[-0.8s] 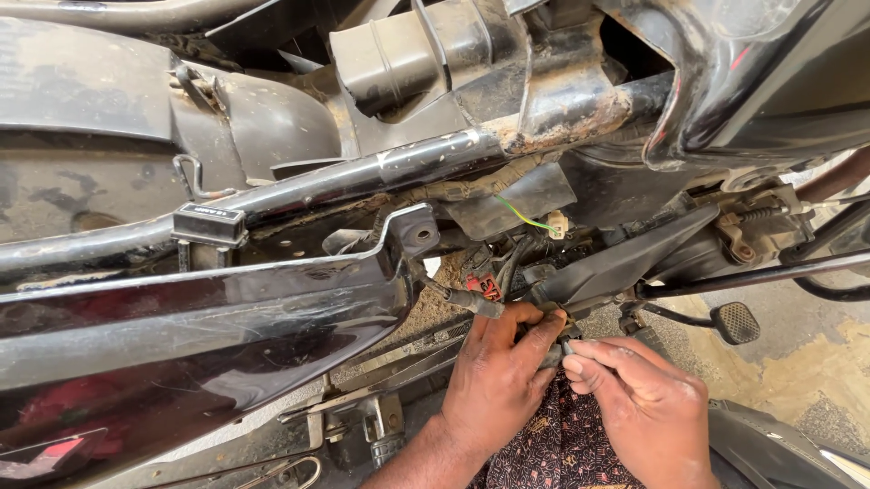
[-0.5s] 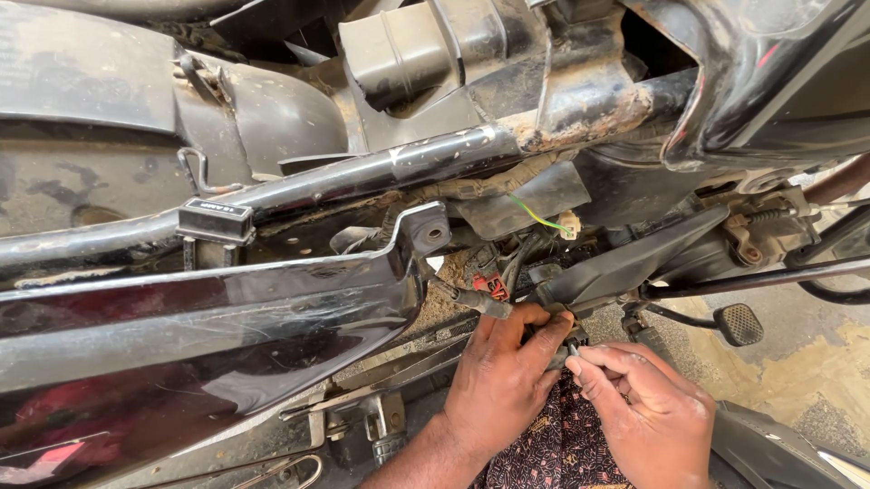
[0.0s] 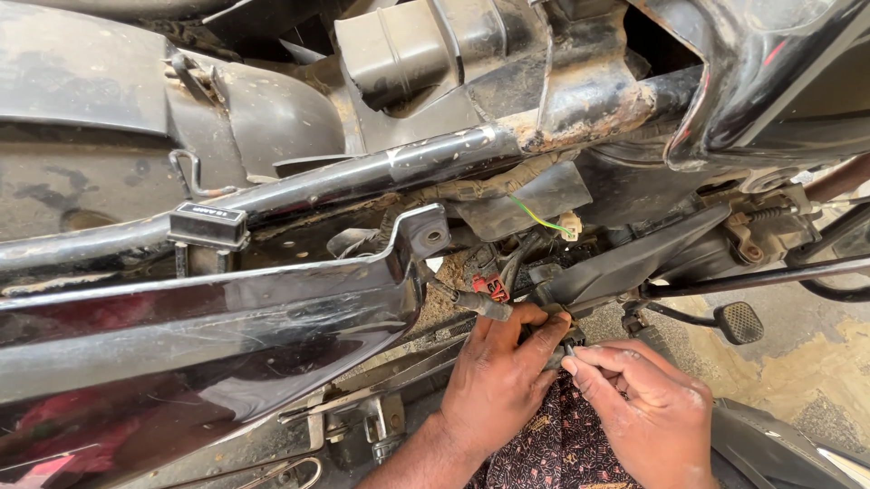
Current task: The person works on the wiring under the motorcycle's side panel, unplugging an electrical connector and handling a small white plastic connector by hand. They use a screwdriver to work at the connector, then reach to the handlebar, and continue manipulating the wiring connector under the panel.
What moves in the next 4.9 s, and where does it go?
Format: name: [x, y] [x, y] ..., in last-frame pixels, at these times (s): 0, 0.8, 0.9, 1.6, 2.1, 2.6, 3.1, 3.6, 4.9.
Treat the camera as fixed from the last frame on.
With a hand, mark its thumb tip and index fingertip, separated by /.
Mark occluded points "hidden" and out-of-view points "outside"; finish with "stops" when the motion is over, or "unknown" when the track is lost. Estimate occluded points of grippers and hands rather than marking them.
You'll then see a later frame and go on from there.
black electrical connector block: [565, 342] [565, 346] [563, 342] [554, 333] [556, 334] [552, 333] [548, 330] [548, 327] [552, 321]
small thin grey strip: [568, 349] hidden hidden [556, 343] [559, 348] [554, 345] [552, 344] [550, 341] [551, 336]
left hand: [552, 376]/[565, 316] [548, 377]/[559, 323] [548, 377]/[555, 320] [550, 375]/[543, 293] [553, 364]/[545, 298] [544, 366]/[542, 298] [543, 363]/[539, 298] [543, 359]/[539, 297] [546, 354]/[540, 295]
right hand: [575, 364]/[582, 347] [570, 370]/[571, 336] [565, 369]/[569, 333] [560, 361]/[563, 347] [563, 362]/[569, 350] [558, 357]/[567, 346] [557, 352]/[563, 344] [554, 352]/[559, 344] [554, 346]/[562, 337]

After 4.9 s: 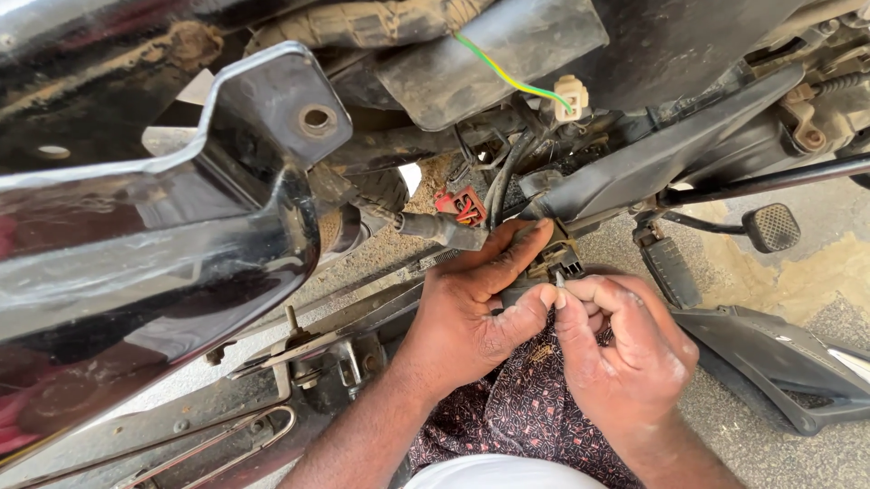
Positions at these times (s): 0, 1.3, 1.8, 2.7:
right hand: [562, 290]/[573, 280] [562, 283]/[571, 275] [562, 279]/[573, 271] [566, 279]/[575, 239]

